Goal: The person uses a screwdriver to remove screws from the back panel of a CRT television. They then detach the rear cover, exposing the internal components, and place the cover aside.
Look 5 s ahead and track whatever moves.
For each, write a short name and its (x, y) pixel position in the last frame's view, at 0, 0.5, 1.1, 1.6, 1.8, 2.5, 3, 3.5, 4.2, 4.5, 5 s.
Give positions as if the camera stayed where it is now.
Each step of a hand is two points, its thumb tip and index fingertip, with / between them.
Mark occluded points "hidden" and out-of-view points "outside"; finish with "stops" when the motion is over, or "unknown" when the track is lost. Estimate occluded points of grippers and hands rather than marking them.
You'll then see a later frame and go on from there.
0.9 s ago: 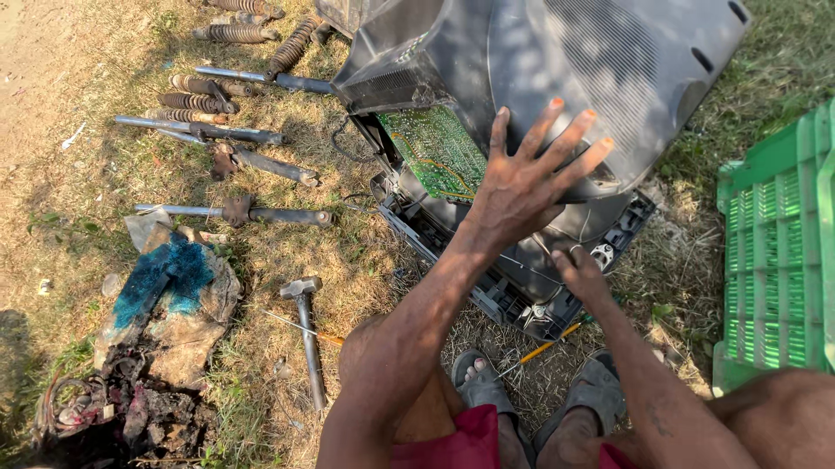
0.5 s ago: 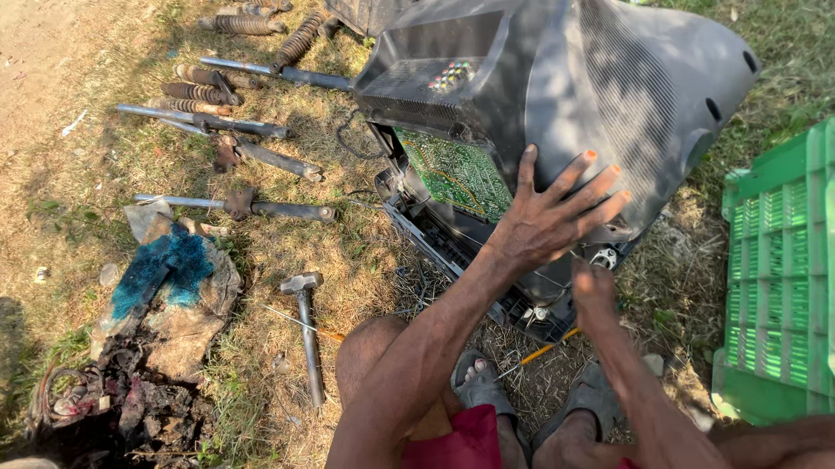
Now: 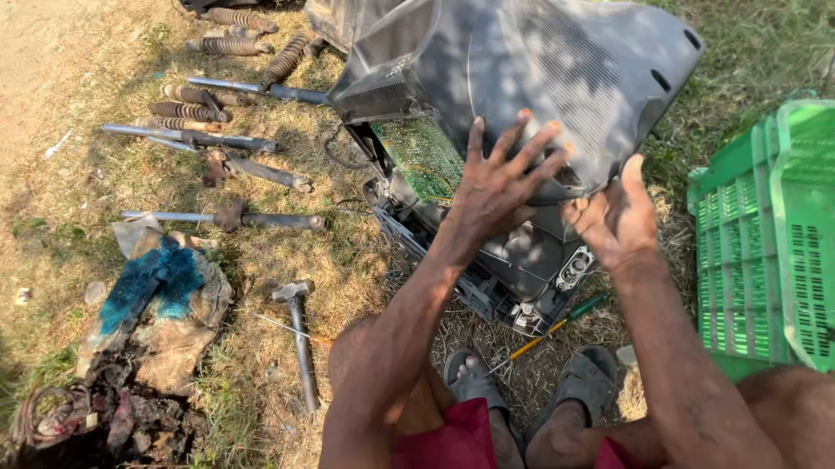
grey plastic TV rear cover: (522, 91) (516, 85) (522, 109) (533, 116) (533, 139) (531, 178) stops
left hand: (530, 216)/(563, 155) (553, 211)/(576, 137) (478, 146)/(451, 103) (376, 109)/(389, 107) (421, 108)/(417, 117) (455, 188)/(446, 179) (446, 194)/(449, 191) (444, 186)/(441, 185) (457, 170)/(463, 175) (465, 176)/(453, 190) (467, 177)/(453, 184)
right hand: (636, 172)/(593, 163) (619, 181)/(592, 191) (607, 170)/(576, 156) (633, 219)/(611, 210) (617, 256)/(607, 241) (648, 243)/(646, 231) (494, 154)/(496, 128) (463, 176)/(475, 130) (552, 137)/(550, 125) (578, 212)/(568, 195) (621, 284)/(608, 290)

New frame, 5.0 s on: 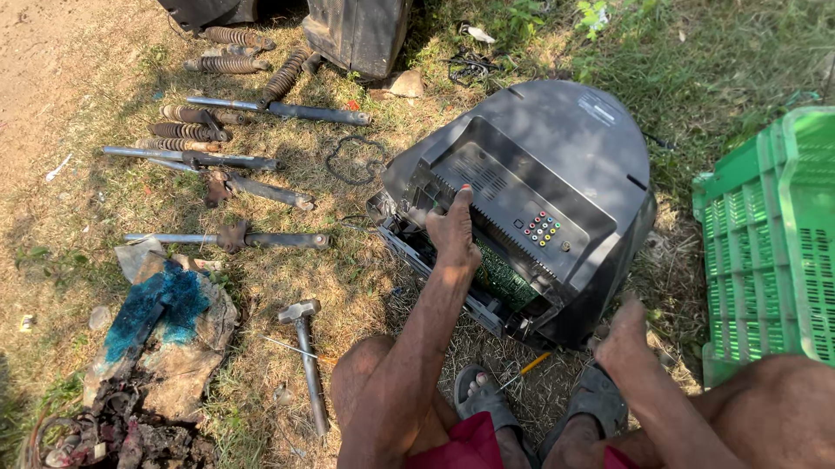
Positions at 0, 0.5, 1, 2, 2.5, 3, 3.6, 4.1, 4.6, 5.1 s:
green-handled screwdriver with yellow shaft: (540, 360) (540, 360) (540, 360) (539, 344) (674, 257) (647, 237) (620, 167) (589, 167) (563, 173) (577, 178)
left hand: (469, 190)/(455, 196) (468, 202)/(454, 208) (470, 226)/(404, 218) (503, 269)/(510, 249) (582, 307)/(569, 305) (564, 240)/(573, 223) (553, 247)/(558, 234) (540, 247)/(549, 236) (548, 252)/(546, 246) (544, 244)/(532, 240)
right hand: (628, 291)/(614, 297) (604, 349)/(571, 344) (599, 350)/(593, 358) (539, 397)/(529, 380) (633, 307)/(602, 283) (668, 129)/(663, 85) (672, 143)/(650, 118) (654, 142)/(622, 127) (632, 159)/(597, 149) (638, 151)/(598, 140)

